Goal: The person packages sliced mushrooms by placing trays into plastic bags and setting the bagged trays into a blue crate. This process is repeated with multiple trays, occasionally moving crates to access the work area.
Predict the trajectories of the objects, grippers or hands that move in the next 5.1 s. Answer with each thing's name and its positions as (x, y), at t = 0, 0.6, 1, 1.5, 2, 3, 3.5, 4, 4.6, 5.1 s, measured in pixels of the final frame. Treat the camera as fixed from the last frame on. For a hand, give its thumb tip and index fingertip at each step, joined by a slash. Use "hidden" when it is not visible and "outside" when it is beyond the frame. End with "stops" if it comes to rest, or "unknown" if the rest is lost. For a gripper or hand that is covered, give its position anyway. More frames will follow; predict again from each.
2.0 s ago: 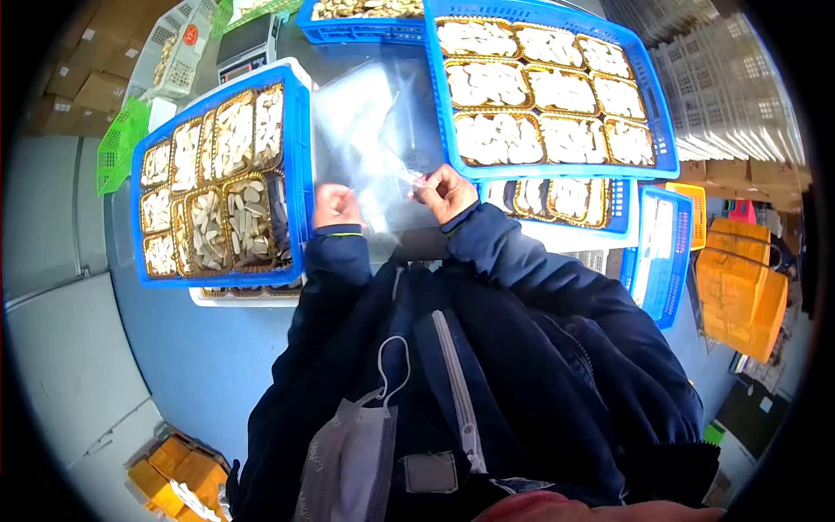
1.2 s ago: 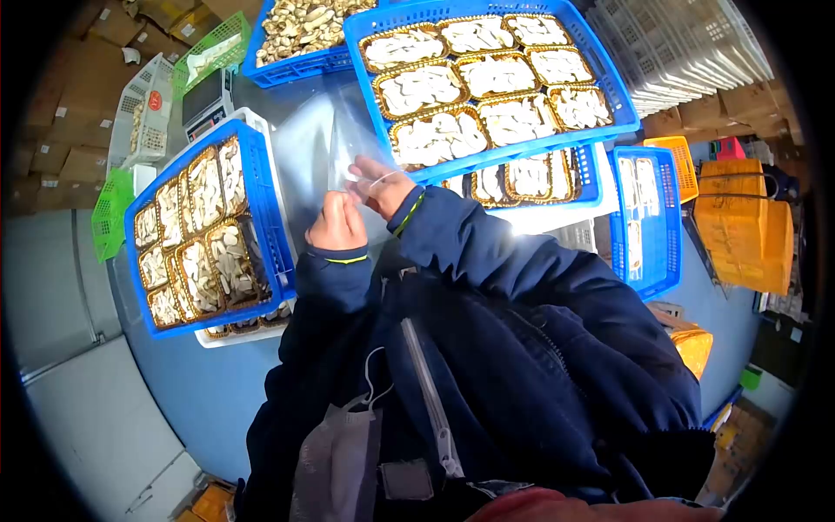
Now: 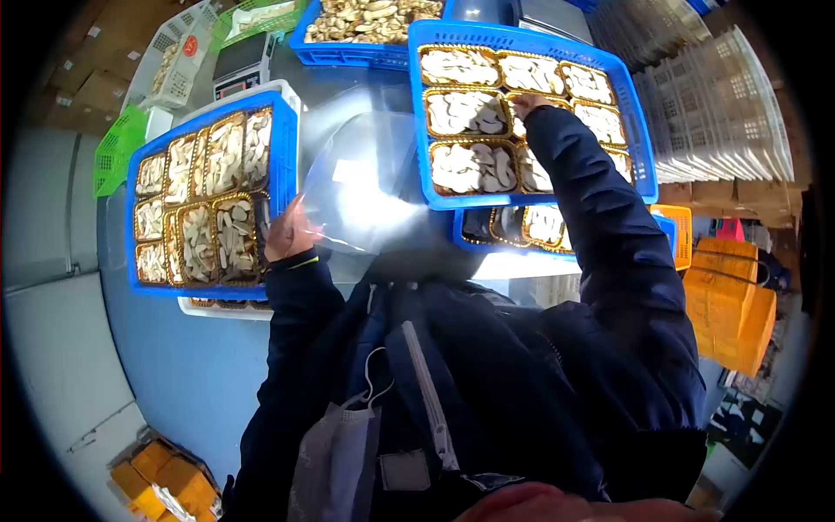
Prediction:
gold tray of sliced mushrooms: (466, 114) (465, 113) (467, 112) (504, 112) (396, 305) (398, 333) (404, 314) (398, 278) (414, 299) (429, 322)
clear plastic bag with label: (361, 180) (349, 181) (362, 190) (357, 191) (376, 207) (374, 255) (356, 263) (383, 270) (411, 300) (426, 324)
left hand: (298, 209)/(300, 198) (300, 215)/(298, 202) (313, 207)/(309, 190) (310, 194)/(308, 184) (342, 215)/(342, 205) (357, 280)/(361, 262) (348, 301)/(349, 284) (372, 322)/(377, 307) (402, 350)/(427, 352) (356, 275)/(388, 270)
right hand: (511, 105)/(507, 102) (507, 113)/(512, 110) (502, 112)/(506, 109) (550, 115)/(549, 120) (461, 303)/(461, 305) (443, 359)/(440, 361) (440, 349)/(432, 351) (420, 325)/(425, 323) (443, 325)/(442, 325) (470, 350)/(468, 346)

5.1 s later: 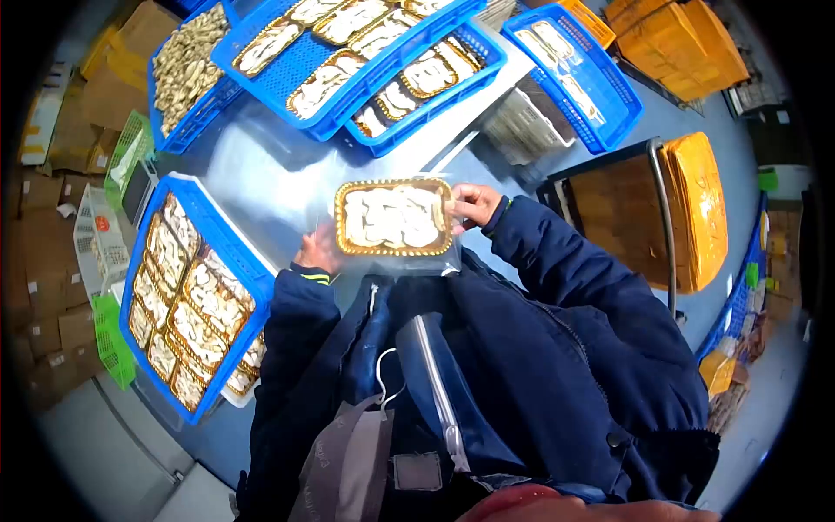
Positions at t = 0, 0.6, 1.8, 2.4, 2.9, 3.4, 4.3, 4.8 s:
gold tray of sliced mushrooms: (394, 218) (418, 172) (479, 90) (565, 47) (602, 91) (595, 86) (557, 26) (557, 26)
clear plastic bag with label: (394, 222) (422, 174) (484, 89) (569, 47) (602, 91) (596, 87) (557, 26) (557, 26)
left hand: (302, 234)/(335, 215) (382, 211)/(402, 173) (314, 182)/(330, 173) (472, 81)/(481, 81) (521, 105)/(518, 105) (526, 103)/(526, 106) (405, 161)/(396, 156) (327, 187)/(316, 179)
right hand: (449, 206)/(447, 207) (498, 150)/(487, 157) (522, 103)/(527, 78) (599, 67)/(595, 67) (623, 113)/(622, 115) (613, 111)/(609, 112) (529, 39)/(525, 43) (501, 53)/(500, 61)

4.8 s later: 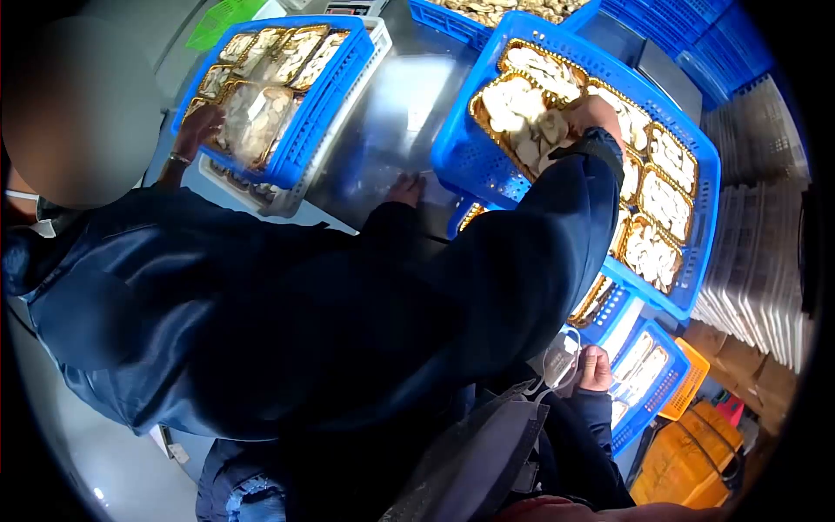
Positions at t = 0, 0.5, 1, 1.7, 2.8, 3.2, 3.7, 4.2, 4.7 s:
clear plastic bag with label: (411, 117) (402, 130) (454, 199) (478, 236) (478, 254) (472, 259) stops
left hand: (416, 192)/(422, 177) (378, 180)/(372, 175) (439, 262)/(412, 266) (467, 294)/(442, 292) (488, 319)/(461, 315) (485, 322)/(463, 314) (484, 323)/(459, 314) (479, 316)/(466, 308) (481, 314)/(459, 311)
right hand: (592, 351)/(585, 350) (594, 341)/(586, 340) (512, 317)/(508, 310) (469, 323)/(478, 294) (468, 337)/(487, 297) (470, 335)/(485, 295) (463, 338)/(480, 300) (466, 333)/(474, 302) (464, 334)/(482, 290)

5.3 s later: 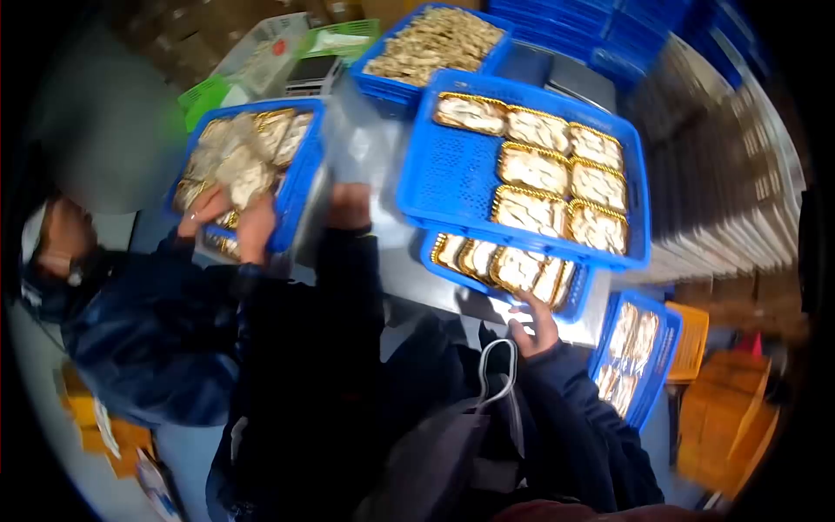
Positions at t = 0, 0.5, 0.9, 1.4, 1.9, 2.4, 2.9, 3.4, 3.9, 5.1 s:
clear plastic bag with label: (359, 141) (366, 165) (370, 180) (370, 180) (370, 180) (370, 180) (370, 180) (370, 180) (370, 180) hidden
left hand: (362, 203)/(359, 199) (380, 203)/(381, 195) (391, 259)/(390, 243) (419, 278)/(419, 267) (473, 314)/(471, 314) (507, 320)/(504, 320) (499, 322)/(496, 322) (498, 323)/(496, 323) stops
right hand: (515, 320)/(523, 293) (535, 356)/(542, 336) (573, 328)/(572, 327) (528, 302)/(523, 300) (552, 314)/(551, 308) (582, 323)/(581, 318) (576, 320)/(574, 316) stops

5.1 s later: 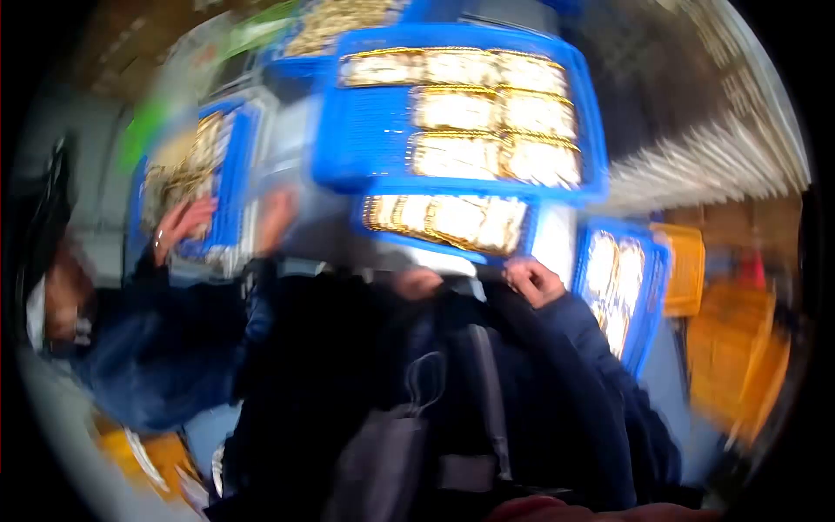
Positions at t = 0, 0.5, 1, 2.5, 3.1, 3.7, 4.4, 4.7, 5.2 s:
gold tray of sliced mushrooms: (600, 265) (600, 265) (600, 265) (600, 265) (600, 265) (605, 267) (619, 273) (624, 275) (606, 273)
clear plastic bag with label: (600, 268) (600, 268) (600, 268) (600, 268) (600, 268) (605, 269) (619, 277) (625, 279) (609, 280)
left hand: (435, 283)/(436, 285) (528, 320)/(531, 318) (540, 314)/(539, 313) (545, 318)/(544, 317) (547, 316)/(547, 316) (547, 317)/(547, 316) (594, 282)/(595, 271) (616, 248)/(602, 243) (582, 249)/(599, 237)
right hand: (516, 273)/(511, 269) (599, 315)/(597, 315) (588, 297)/(588, 299) (594, 296)/(592, 297) (603, 301)/(604, 310) (606, 301)/(603, 300) (627, 308)/(623, 304) (639, 315)/(639, 310) (632, 322)/(628, 317)

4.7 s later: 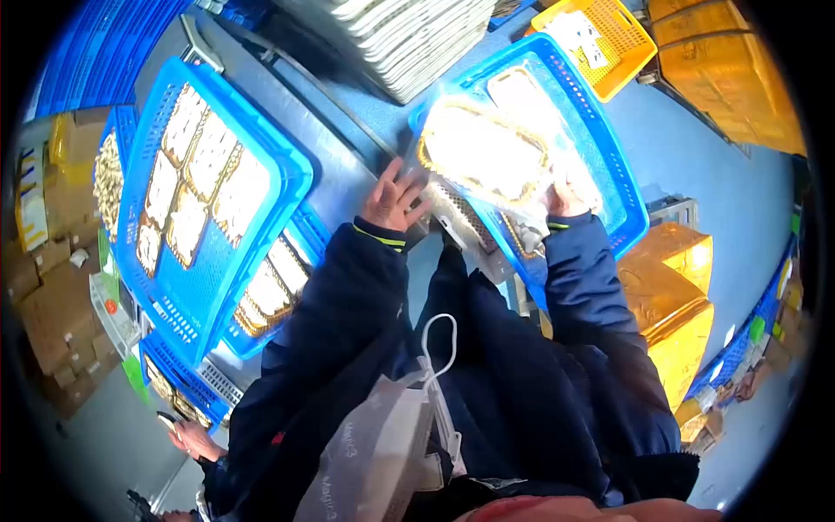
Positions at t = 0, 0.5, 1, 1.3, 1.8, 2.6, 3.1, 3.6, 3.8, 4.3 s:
gold tray of sliced mushrooms: (483, 150) (367, 261) (293, 318) (281, 329) (304, 322) (348, 296) (339, 297) (329, 301) (325, 300) (319, 318)
clear plastic bag with label: (488, 154) (376, 270) (302, 331) (289, 341) (252, 309) (217, 300) (215, 282) (205, 298) (220, 299) (210, 312)
left hand: (384, 185)/(401, 162) (272, 322)/(304, 249) (212, 386)/(218, 338) (209, 392)/(213, 346) (194, 376)/(188, 341) (236, 324)/(198, 308) (208, 345)/(184, 330) (198, 371)/(182, 356) (241, 369)/(235, 362) (229, 371)/(223, 372)
right hand: (558, 173)/(553, 165) (467, 298)/(456, 294) (372, 400)/(363, 391) (327, 394)/(329, 372) (340, 370)/(336, 358) (402, 350)/(393, 339) (389, 343)/(385, 340) (373, 348)/(368, 343) (367, 345)/(361, 339) (358, 361)/(349, 351)

